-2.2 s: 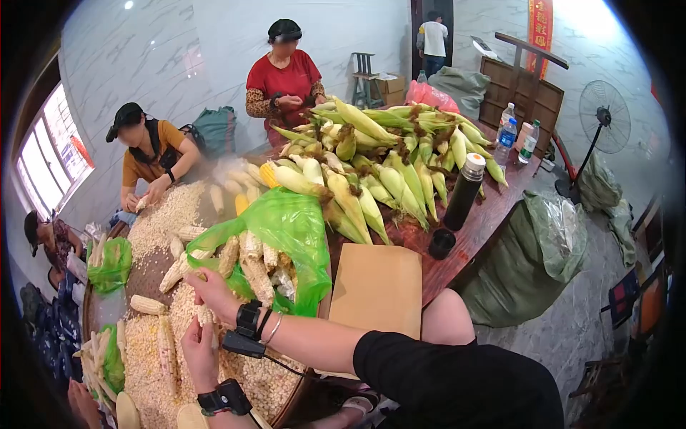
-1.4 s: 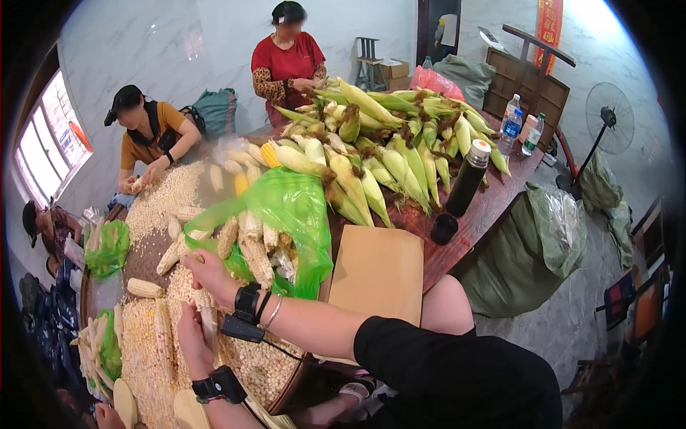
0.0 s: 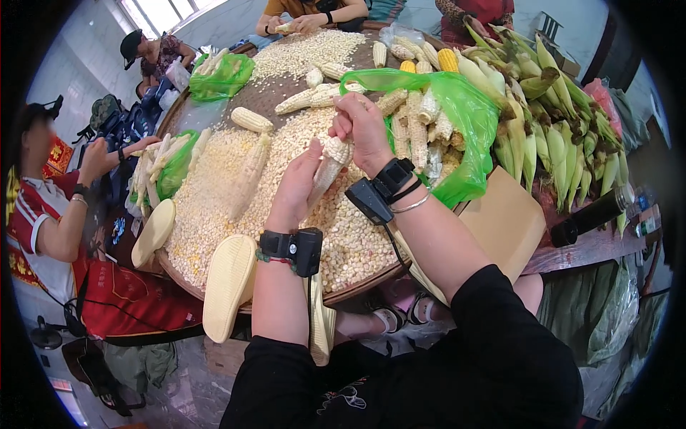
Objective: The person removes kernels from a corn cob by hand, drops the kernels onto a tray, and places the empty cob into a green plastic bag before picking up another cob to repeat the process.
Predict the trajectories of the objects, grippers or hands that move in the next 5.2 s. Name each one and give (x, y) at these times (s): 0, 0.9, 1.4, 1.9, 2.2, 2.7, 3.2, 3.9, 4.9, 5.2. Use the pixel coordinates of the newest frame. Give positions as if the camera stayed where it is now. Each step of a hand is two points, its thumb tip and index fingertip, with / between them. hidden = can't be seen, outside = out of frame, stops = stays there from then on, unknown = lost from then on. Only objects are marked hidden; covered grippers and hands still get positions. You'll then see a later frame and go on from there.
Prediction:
partly shelled white corn cob with stalk: (333, 159) (335, 154) (329, 143) (317, 130) (316, 131) (312, 129) (306, 129) (320, 125) (313, 120) (320, 127)
left hand: (315, 141)/(335, 155) (332, 158)/(337, 161) (339, 164)/(326, 151) (324, 161)/(316, 157) (322, 160)/(323, 157) (319, 156)/(312, 154) (318, 158)/(309, 154) (322, 150)/(324, 168) (319, 146)/(320, 161) (323, 149)/(315, 160)
right hand: (338, 100)/(343, 110) (340, 98)/(345, 110) (338, 91)/(339, 97) (296, 138)/(309, 123) (300, 141)/(306, 121) (298, 143)/(306, 121) (300, 142)/(296, 122) (308, 130)/(313, 118) (306, 129)/(306, 112) (315, 109)/(312, 106)

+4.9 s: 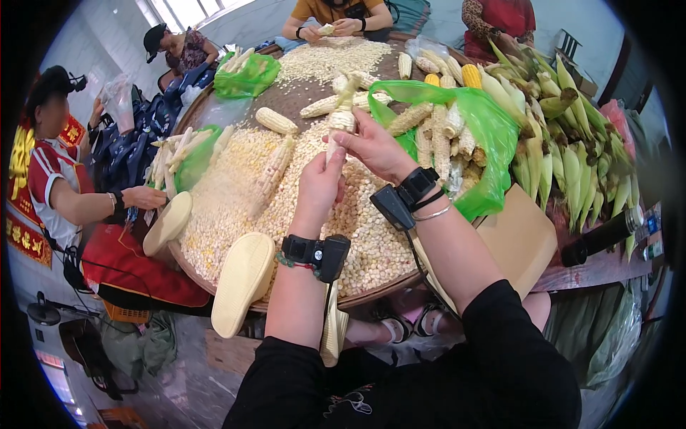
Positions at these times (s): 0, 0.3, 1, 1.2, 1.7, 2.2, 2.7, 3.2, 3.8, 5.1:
left hand: (344, 152)/(343, 167) (348, 155)/(339, 166) (349, 153)/(338, 157) (350, 156)/(336, 159) (345, 156)/(339, 164) (349, 159)/(332, 152) (347, 159)/(331, 155) (343, 156)/(332, 155) stops
right hand: (334, 134)/(333, 117) (343, 115)/(340, 112) (336, 121)/(340, 114) (337, 124)/(343, 114) (332, 134)/(333, 121) (333, 128)/(342, 119) (335, 122)/(341, 117) (333, 131)/(333, 121) (337, 127)/(338, 122) (339, 121)/(341, 118)

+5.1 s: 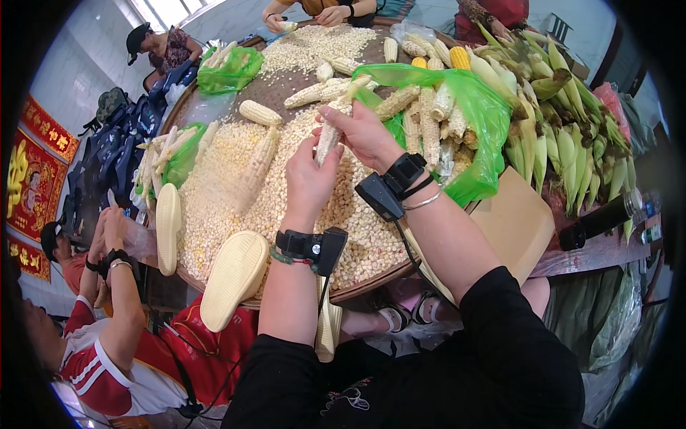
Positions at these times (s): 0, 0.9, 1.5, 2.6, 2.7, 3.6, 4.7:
left hand: (339, 148)/(323, 140) (333, 147)/(330, 155) (334, 146)/(328, 144) (332, 145)/(330, 155) (332, 145)/(329, 156) (337, 150)/(328, 139) (331, 144)/(328, 137)
right hand: (324, 109)/(326, 106) (323, 114)/(318, 108) (328, 103)/(321, 107) (328, 103)/(320, 109) (328, 103)/(319, 109) (328, 104)/(324, 108) (320, 122)/(317, 94)

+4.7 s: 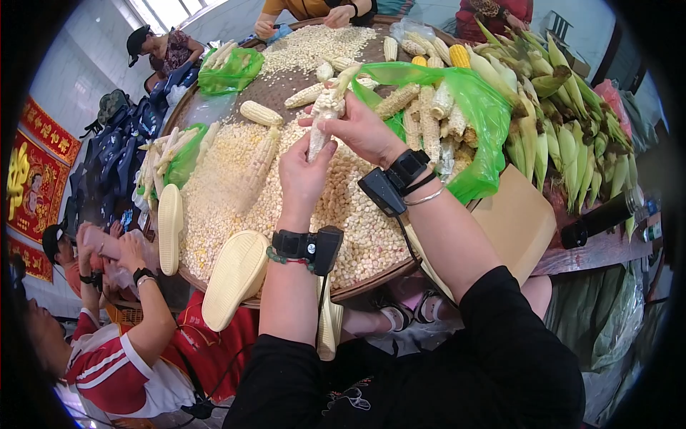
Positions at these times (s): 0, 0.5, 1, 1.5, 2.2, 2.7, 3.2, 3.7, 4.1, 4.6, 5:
left hand: (331, 143)/(328, 137) (336, 146)/(325, 131) (330, 146)/(323, 135) (336, 146)/(325, 129) (333, 148)/(317, 122) (337, 146)/(322, 121) (333, 145)/(314, 121) (335, 141)/(341, 150) (327, 135)/(338, 144) (338, 144)/(327, 146) (333, 141)/(331, 155)
right hand: (319, 121)/(317, 94) (327, 101)/(318, 102) (318, 119)/(313, 94) (327, 103)/(321, 104) (331, 96)/(324, 100) (327, 104)/(319, 99) (338, 92)/(325, 92) (328, 103)/(324, 99) (328, 109)/(316, 96) (323, 105)/(325, 99) (321, 111)/(319, 102)

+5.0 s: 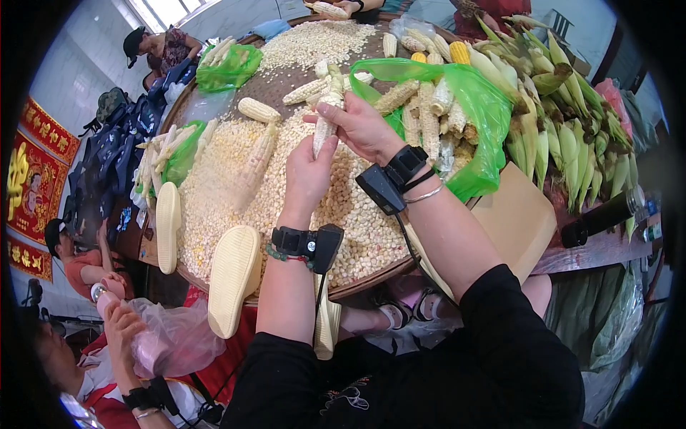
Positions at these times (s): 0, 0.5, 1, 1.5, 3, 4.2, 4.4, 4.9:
left hand: (332, 137)/(330, 151) (333, 136)/(324, 140) (339, 139)/(329, 142) (335, 139)/(323, 133) (324, 134)/(327, 143) (333, 133)/(334, 147) (325, 134)/(328, 146) (321, 131)/(330, 138)
right hand: (320, 107)/(318, 98) (329, 95)/(318, 91) (319, 111)/(320, 92) (330, 90)/(320, 91) (323, 103)/(311, 95) (338, 84)/(320, 91) (332, 88)/(318, 93) (330, 94)/(317, 91)

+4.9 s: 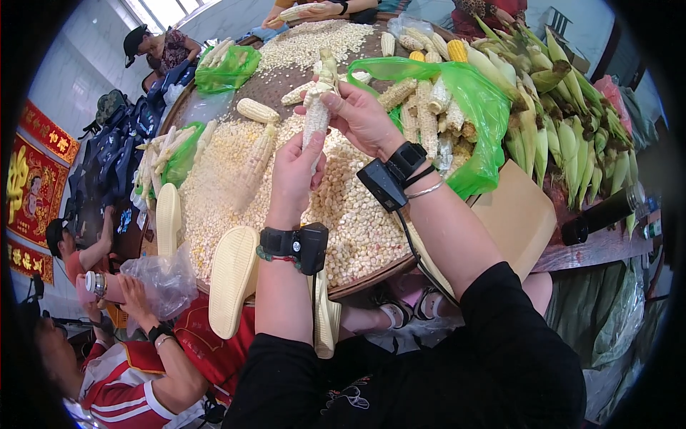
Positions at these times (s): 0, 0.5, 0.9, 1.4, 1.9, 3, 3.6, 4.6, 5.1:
left hand: (317, 131)/(327, 137) (313, 127)/(323, 138) (319, 133)/(326, 144) (313, 128)/(323, 138) (326, 133)/(330, 144) (330, 134)/(327, 148) (331, 138)/(318, 136) (331, 140)/(325, 150) (326, 135)/(327, 146)
right hand: (326, 93)/(313, 91) (321, 101)/(307, 90) (328, 89)/(311, 92) (324, 96)/(306, 92) (340, 78)/(316, 85) (336, 106)/(318, 98) (321, 99)/(317, 98) (317, 102)/(315, 91) (317, 104)/(316, 80)

